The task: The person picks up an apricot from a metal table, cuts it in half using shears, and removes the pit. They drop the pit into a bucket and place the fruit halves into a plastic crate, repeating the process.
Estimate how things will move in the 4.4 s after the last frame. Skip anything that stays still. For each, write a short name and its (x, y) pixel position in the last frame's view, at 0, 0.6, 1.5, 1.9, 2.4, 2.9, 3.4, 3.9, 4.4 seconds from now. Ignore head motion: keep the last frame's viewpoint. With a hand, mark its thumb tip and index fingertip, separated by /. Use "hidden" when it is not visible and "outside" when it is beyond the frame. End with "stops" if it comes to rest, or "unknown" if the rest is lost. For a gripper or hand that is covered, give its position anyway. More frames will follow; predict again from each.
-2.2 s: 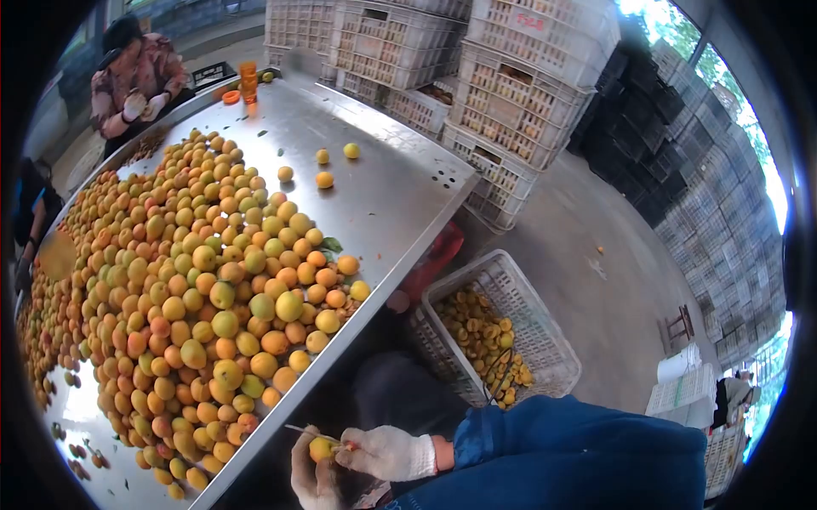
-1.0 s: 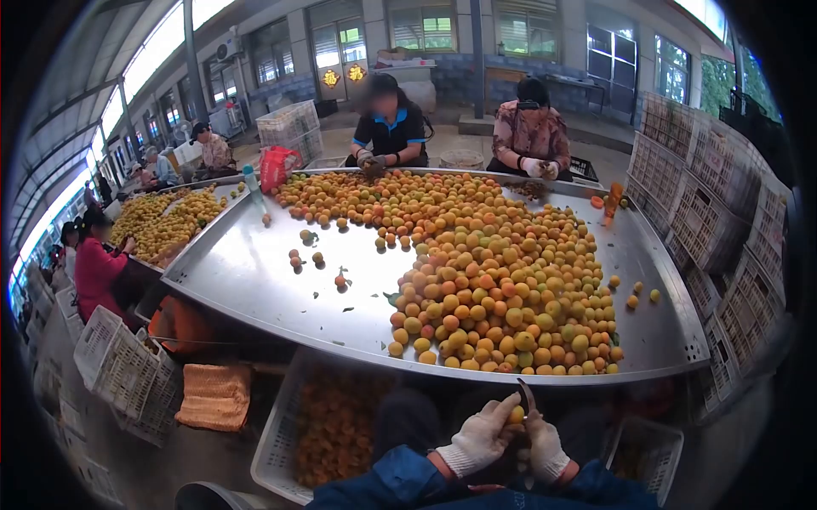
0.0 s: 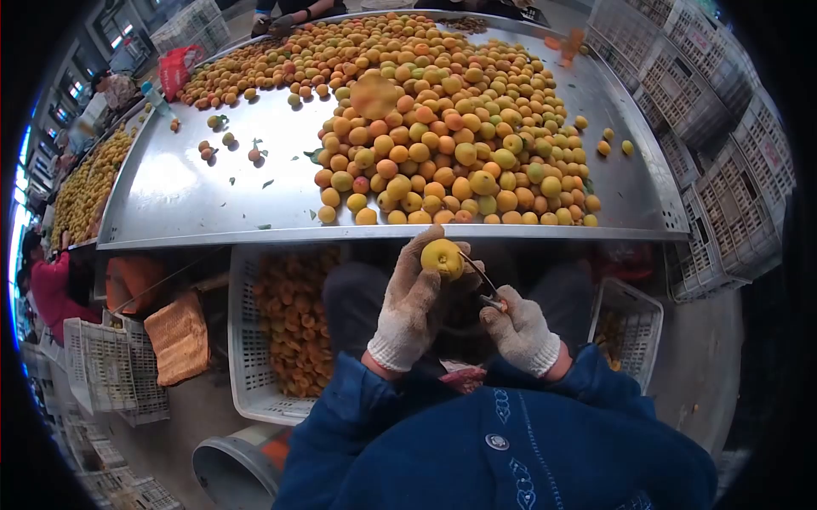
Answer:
curved cutter with red handle: (489, 289) (494, 305) (498, 309) (491, 303) (494, 302) (499, 304) (501, 307) (505, 304) (508, 301)
yellow apricot: (442, 259) (469, 273) (487, 280) (484, 276) (479, 276) (487, 276) (495, 279) (496, 281) (491, 297)
left hand: (433, 269)/(439, 230) (458, 282)/(468, 245) (493, 286)/(490, 252) (454, 266)/(501, 264) (445, 261)/(488, 260) (455, 264)/(486, 253) (485, 276)/(500, 269) (494, 282)/(505, 275) (505, 305)/(496, 284)
right hand: (479, 314)/(490, 313) (482, 324)/(492, 314) (486, 321)/(496, 311) (483, 319)/(494, 307) (483, 316)/(494, 295) (490, 318)/(495, 302) (491, 321)/(498, 304) (497, 321)/(498, 316) (495, 331)/(481, 333)

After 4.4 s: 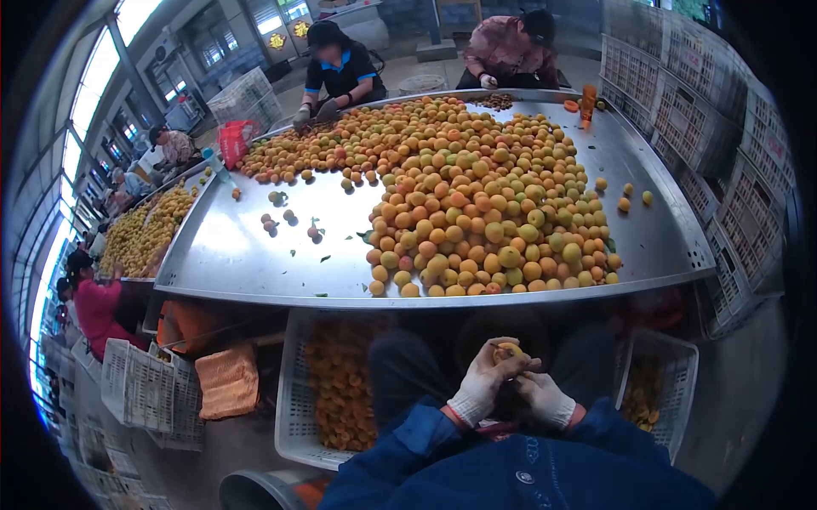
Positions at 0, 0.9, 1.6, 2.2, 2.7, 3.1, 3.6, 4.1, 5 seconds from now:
curved cutter with red handle: (524, 356) (527, 350) (505, 351) (534, 332) (536, 331) (519, 316) (547, 299) (539, 317) (461, 364)
yellow apricot: (508, 352) (500, 351) (492, 350) (499, 352) (517, 360) (515, 350) (513, 337) (519, 345) (453, 386)
yellow apricot half: hidden hidden hidden hidden hidden hidden (497, 348) (497, 356) (283, 460)
left hand: (519, 358)/(514, 341) (471, 335)/(514, 341) (471, 340)/(504, 346) (480, 343)/(508, 345) (522, 369)/(511, 339) (505, 349)/(501, 323) (481, 334)/(504, 321) (480, 337)/(509, 329) (275, 455)/(277, 445)
right hand: (513, 381)/(502, 385) (521, 370)/(522, 359) (495, 361)/(502, 362) (513, 350)/(517, 340) (518, 339)/(516, 340) (505, 327)/(501, 332) (521, 312)/(513, 314) (529, 325)/(521, 324) (457, 376)/(450, 375)

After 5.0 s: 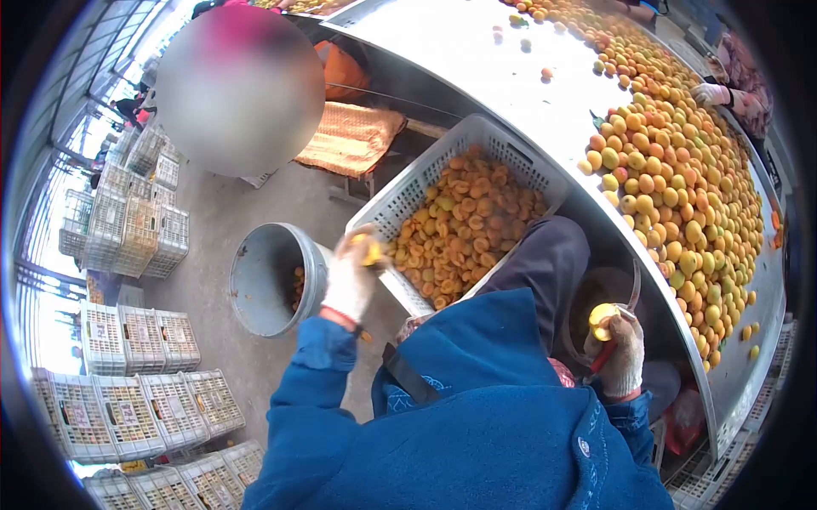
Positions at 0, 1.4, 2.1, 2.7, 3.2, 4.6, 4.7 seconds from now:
curved cutter with red handle: (628, 310) (687, 347) (707, 383) (687, 373) (705, 342) (683, 370) (691, 372)
yellow apricot: (604, 320) (636, 336) (634, 353) (617, 352) (612, 361) (618, 380) (619, 370)
left hand: (364, 238)/(375, 229) (641, 325)/(644, 323) (643, 359)/(640, 345) (623, 365)/(627, 347) (616, 369)/(622, 351) (617, 387)/(633, 372) (624, 379)/(629, 367)
right hand: (619, 317)/(608, 309) (673, 340)/(669, 333) (690, 353)/(710, 340) (676, 340)/(692, 334) (689, 322)/(690, 318) (681, 347)/(675, 352) (687, 351)/(680, 355)

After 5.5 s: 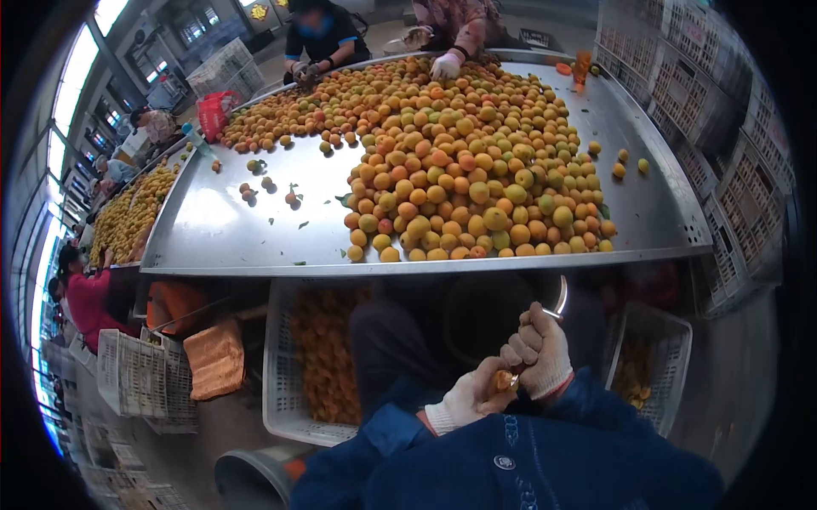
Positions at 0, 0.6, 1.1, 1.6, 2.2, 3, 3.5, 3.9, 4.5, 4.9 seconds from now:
curved cutter with red handle: (555, 314) (528, 351) (545, 322) (513, 340) (533, 307) (510, 57) (544, 126) (543, 157) (499, 146) (503, 152)
yellow apricot: (504, 381) (495, 360) (502, 359) (484, 360) hidden hidden hidden hidden hidden hidden
orange apricot: hidden hidden hidden hidden hidden hidden hidden (472, 171) (492, 206) (435, 184)
left hand: (508, 395)/(507, 369) (508, 365)/(503, 346) (515, 373)/(511, 352) (496, 369)/(494, 350) (321, 323)/(312, 306) (412, 122)/(414, 122) (470, 167)/(468, 154) (477, 181)/(475, 164) (497, 212)/(491, 191) (434, 182)/(441, 179)
right hand: (536, 304)/(530, 320) (501, 368)/(510, 343) (518, 332)/(520, 331) (496, 352)/(501, 338) (521, 332)/(525, 320) (503, 70)/(499, 75) (544, 131)/(534, 133) (529, 161)/(535, 161) (504, 150)/(514, 153) (511, 162)/(510, 156)

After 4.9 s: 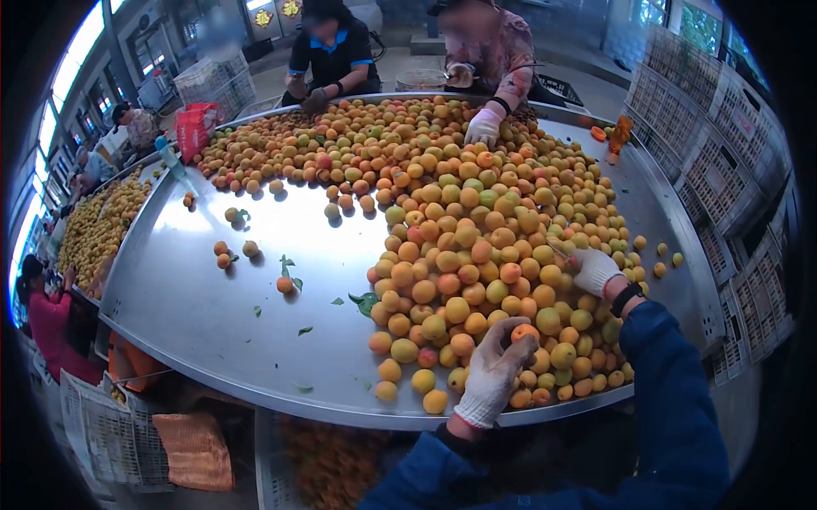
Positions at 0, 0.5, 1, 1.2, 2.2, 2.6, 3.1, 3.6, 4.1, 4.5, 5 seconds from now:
curved cutter with red handle: (568, 259) (596, 226) (560, 222) (581, 227) (677, 240) (679, 320) (669, 334) (632, 332) (606, 328) (674, 302) (660, 301)
orange apricot: (525, 337) (512, 330) (513, 328) (502, 328) (488, 324) (488, 324) (494, 323) (500, 328) stops
pair of greenish apricots: hidden hidden hidden hidden (656, 269) (675, 341) (665, 351) stops
left hand: (529, 338)/(529, 326) (512, 330)/(515, 320) (514, 327)/(520, 320) (501, 326)/(508, 320) (478, 321)/(492, 319) (479, 324)/(490, 319) (487, 321)/(497, 317) (494, 323)/(504, 321) (493, 321)/(502, 316) (496, 324)/(505, 320) (499, 325)/(507, 320)
right hand: (577, 274)/(574, 263) (586, 241)/(594, 226) (566, 249)/(567, 230) (575, 248)/(579, 232) (654, 266)/(651, 253) (667, 343)/(673, 331) (661, 347)/(666, 343) (630, 350)/(634, 334) (609, 346)/(616, 310) (666, 315)/(670, 307) (653, 317)/(654, 310)

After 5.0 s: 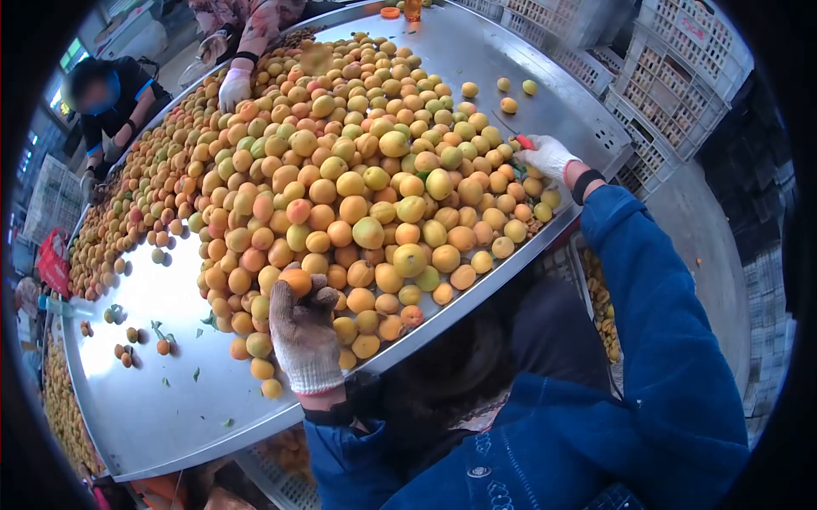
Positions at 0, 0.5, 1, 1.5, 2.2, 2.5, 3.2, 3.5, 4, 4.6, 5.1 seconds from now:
curved cutter with red handle: (518, 138) (421, 200) (445, 216) (541, 144) (521, 137) (528, 144) (371, 254) (391, 254) (402, 262) (401, 265) (410, 276)
yellow-green apricot: (438, 184) (413, 208) (415, 209) (542, 160) (521, 150) hidden hidden hidden hidden hidden hidden
right hand: (518, 159)/(518, 150) (426, 226)/(426, 205) (442, 242)/(438, 208) (537, 165)/(545, 149) (516, 158)/(523, 142) (518, 165)/(520, 153) (384, 265)/(369, 230) (405, 280)/(394, 235) (414, 283)/(401, 237) (414, 275)/(396, 234) (437, 280)/(415, 248)

